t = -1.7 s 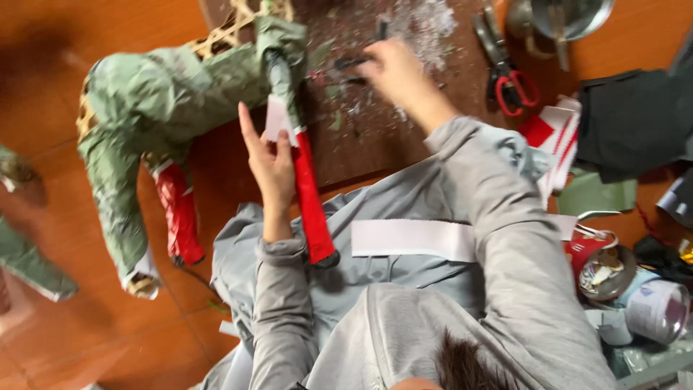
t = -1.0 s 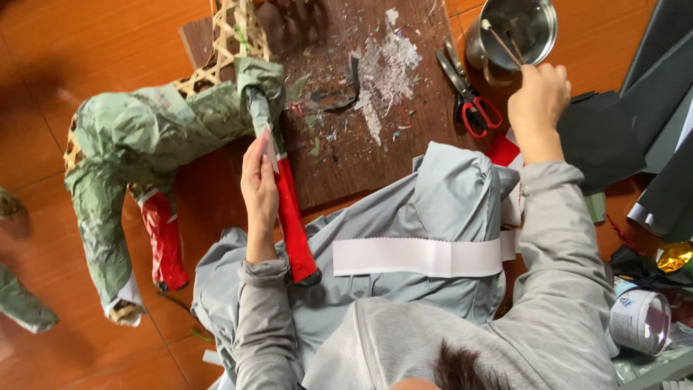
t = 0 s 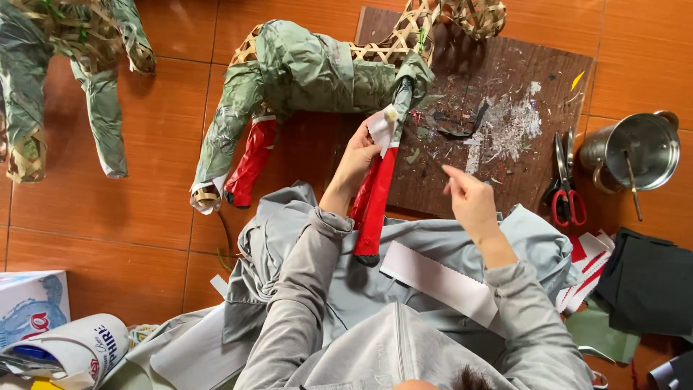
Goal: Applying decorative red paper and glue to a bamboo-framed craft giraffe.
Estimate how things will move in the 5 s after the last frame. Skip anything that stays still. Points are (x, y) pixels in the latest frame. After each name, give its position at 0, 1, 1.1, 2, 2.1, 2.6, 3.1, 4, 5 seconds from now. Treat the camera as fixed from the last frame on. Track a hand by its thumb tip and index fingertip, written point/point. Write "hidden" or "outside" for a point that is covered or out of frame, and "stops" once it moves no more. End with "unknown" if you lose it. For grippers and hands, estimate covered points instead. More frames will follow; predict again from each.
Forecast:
bamboo-framed paper giraffe: (325, 76) (329, 79) (331, 80) (324, 79) (325, 80) (333, 86) (339, 81) (421, 77) (369, 146)
glue brush stick: (420, 144) hidden hidden (617, 157) stops
black paper sheet: hidden hidden hidden hidden hidden hidden hidden (673, 303) (655, 289)
left hand: (385, 149)/(385, 114) (386, 135)/(381, 107) (376, 129)/(379, 107) (399, 156)/(381, 128) (395, 155)/(380, 127) (401, 170)/(373, 127) (196, 176)/(179, 172) (377, 189)/(387, 187) (387, 221)/(391, 223)
right hand: (450, 183)/(442, 169) (522, 148)/(517, 141) (446, 169)/(432, 172) (419, 144)/(424, 135) (397, 144)/(395, 134) (396, 111)/(380, 127) (374, 236)/(371, 214) (629, 304)/(631, 314) (649, 283)/(662, 287)

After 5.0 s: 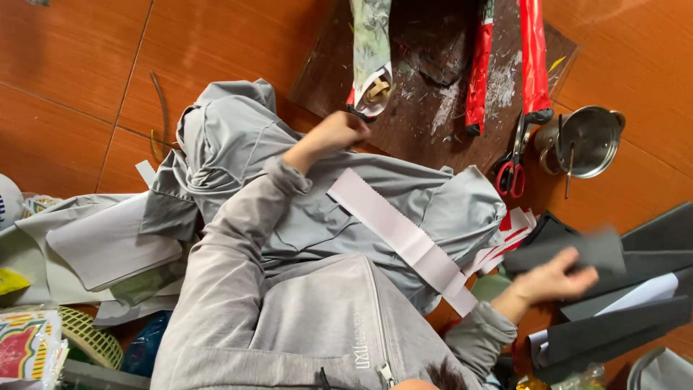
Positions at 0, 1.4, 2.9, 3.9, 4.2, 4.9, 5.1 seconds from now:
bamboo-framed paper giraffe: (374, 27) (415, 21) (415, 21) (420, 27) (417, 35) (413, 36) (413, 31)
black paper sheet: (574, 256) (433, 155) (394, 106) (407, 107) (409, 113) (418, 119) (420, 123)
left hand: (362, 129)/(365, 134) (406, 143)/(412, 154) (377, 99)/(399, 108) (403, 109)/(409, 101) (405, 101)/(399, 77) (414, 94)/(411, 72) (414, 94)/(411, 71)
right hand: (572, 250)/(580, 255) (490, 222)/(508, 200) (415, 163)/(432, 119) (427, 102)/(435, 102) (424, 101)/(433, 96) (443, 85)/(443, 81) (450, 139)/(451, 123)

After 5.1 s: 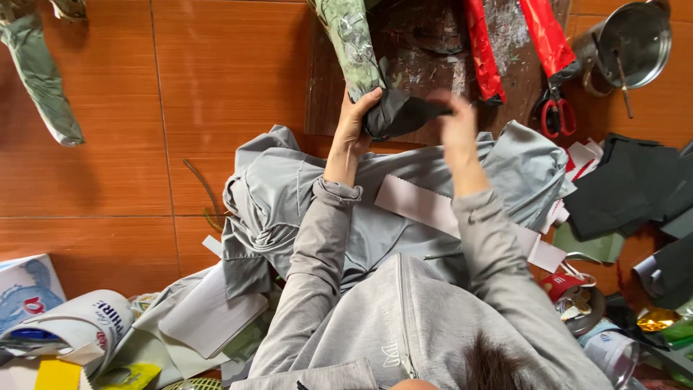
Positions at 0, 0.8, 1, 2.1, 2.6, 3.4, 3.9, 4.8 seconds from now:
bamboo-framed paper giraffe: (350, 35) (351, 34) (351, 34) (351, 39) (349, 44) (355, 28) (354, 34) outside
black paper sheet: (398, 113) (391, 106) (385, 108) (374, 107) (370, 116) (371, 117) (371, 117) (378, 122)
red paper strip with white back: (581, 163) (581, 163) (581, 163) (581, 163) (581, 163) (581, 163) (581, 163) (594, 150)
white serrated paper strip: (433, 208) (433, 208) (433, 208) (433, 208) (433, 208) (478, 217) (478, 216) (482, 206)
left hand: (377, 92)/(367, 70) (380, 93)/(370, 71) (376, 91)/(370, 69) (379, 96)/(374, 75) (370, 96)/(368, 85) (375, 97)/(369, 84) (373, 100)/(368, 82) (380, 103)/(378, 81)
right hand: (435, 113)/(429, 98) (392, 87)/(421, 59) (370, 81)/(400, 30) (368, 103)/(388, 51) (419, 177)/(428, 165) (452, 187)/(448, 184) (452, 184)/(457, 183) (672, 121)/(675, 118)

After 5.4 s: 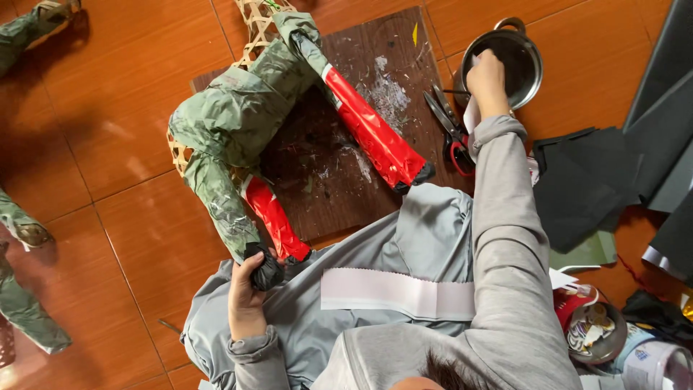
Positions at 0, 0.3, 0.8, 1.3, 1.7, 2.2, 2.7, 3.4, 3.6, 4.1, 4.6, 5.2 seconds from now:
bamboo-framed paper giraffe: (247, 103) (242, 102) (216, 152) (229, 182) (228, 197) (228, 197) (228, 197) (238, 204) (237, 206) (236, 214) (250, 209) (247, 198)
black paper sheet: (265, 271) (271, 263) (268, 255) (288, 253) (298, 257) (298, 257) (298, 257) (303, 266) stops
red paper strip with white back: (473, 117) (496, 127) (394, 121) (351, 204) (357, 192) (364, 196) (356, 192) (366, 181) (377, 153) (326, 186) (339, 178) (336, 200)
left hand: (259, 256)/(257, 231) (266, 250)/(271, 240) (258, 238)/(259, 223) (269, 234)/(264, 214) (222, 249)/(251, 243) (255, 249)/(256, 247) (249, 258)/(223, 253) (281, 257)/(277, 241) (280, 256)/(275, 241) (267, 258)/(278, 244) (245, 263)/(285, 240) (218, 260)/(213, 260)
right hand: (477, 61)/(476, 59) (471, 84)/(468, 81) (369, 155)/(347, 144) (256, 267)/(233, 266) (268, 274)/(245, 270) (308, 240)/(311, 268) (290, 242)/(296, 249) (316, 220)/(323, 201) (361, 189)/(363, 194) (259, 265)/(274, 228) (262, 258)/(260, 240) (264, 251)/(261, 239)

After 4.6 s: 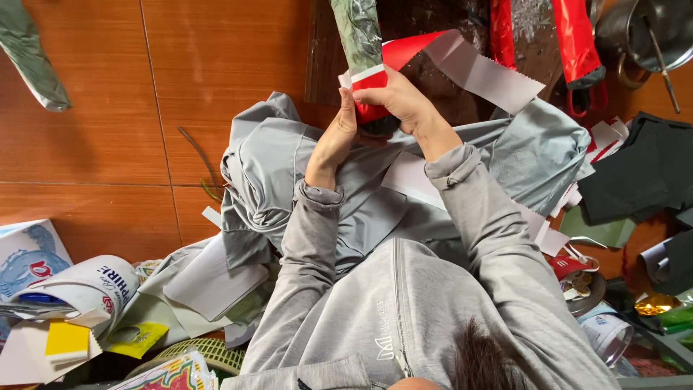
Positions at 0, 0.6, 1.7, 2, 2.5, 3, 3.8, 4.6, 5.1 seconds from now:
bamboo-framed paper giraffe: (360, 27) (359, 9) outside outside outside (368, 11) (365, 10) (363, 20) (366, 72)
black paper sheet: (378, 127) (374, 123) (370, 115) (374, 113) (378, 120) (383, 121) (373, 127) (361, 127) (370, 128)
red paper strip with white back: (439, 49) (421, 77) (273, 42) (495, 3) (454, 37) (426, 63) (318, 55) (361, 79) (365, 88)
left hand: (339, 91)/(378, 89) (297, 77)/(288, 75) (279, 32)/(266, 19) (433, 61)/outside (392, 75)/(371, 55) (391, 76)/(357, 39) (316, 46)/(266, 16) outside unknown
right hand: (355, 95)/(353, 74) (356, 89)/(354, 73) (353, 82)/(390, 14) (394, 53)/(398, 35) (406, 58)/(400, 54) (374, 58)/(373, 43) (360, 75)/(365, 43) (368, 82)/(381, 48) (371, 78)/(377, 40)

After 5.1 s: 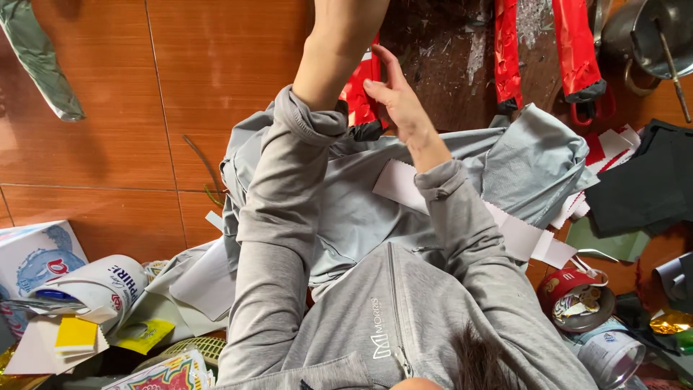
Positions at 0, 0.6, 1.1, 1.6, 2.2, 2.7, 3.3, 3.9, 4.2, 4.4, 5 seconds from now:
bamboo-framed paper giraffe: (363, 76) (348, 5) outside outside outside outside outside outside outside outside outside
red paper strip with white back: (361, 92) (398, 19) (401, 38) (356, 59) (346, 54) (358, 62) (361, 14) (349, 29) stops
right hand: (366, 82)/(372, 45) (389, 36)/(377, 33) (397, 44)/(384, 42) outside/(346, 15) outside/(338, 5) outside outside outside outside outside outside

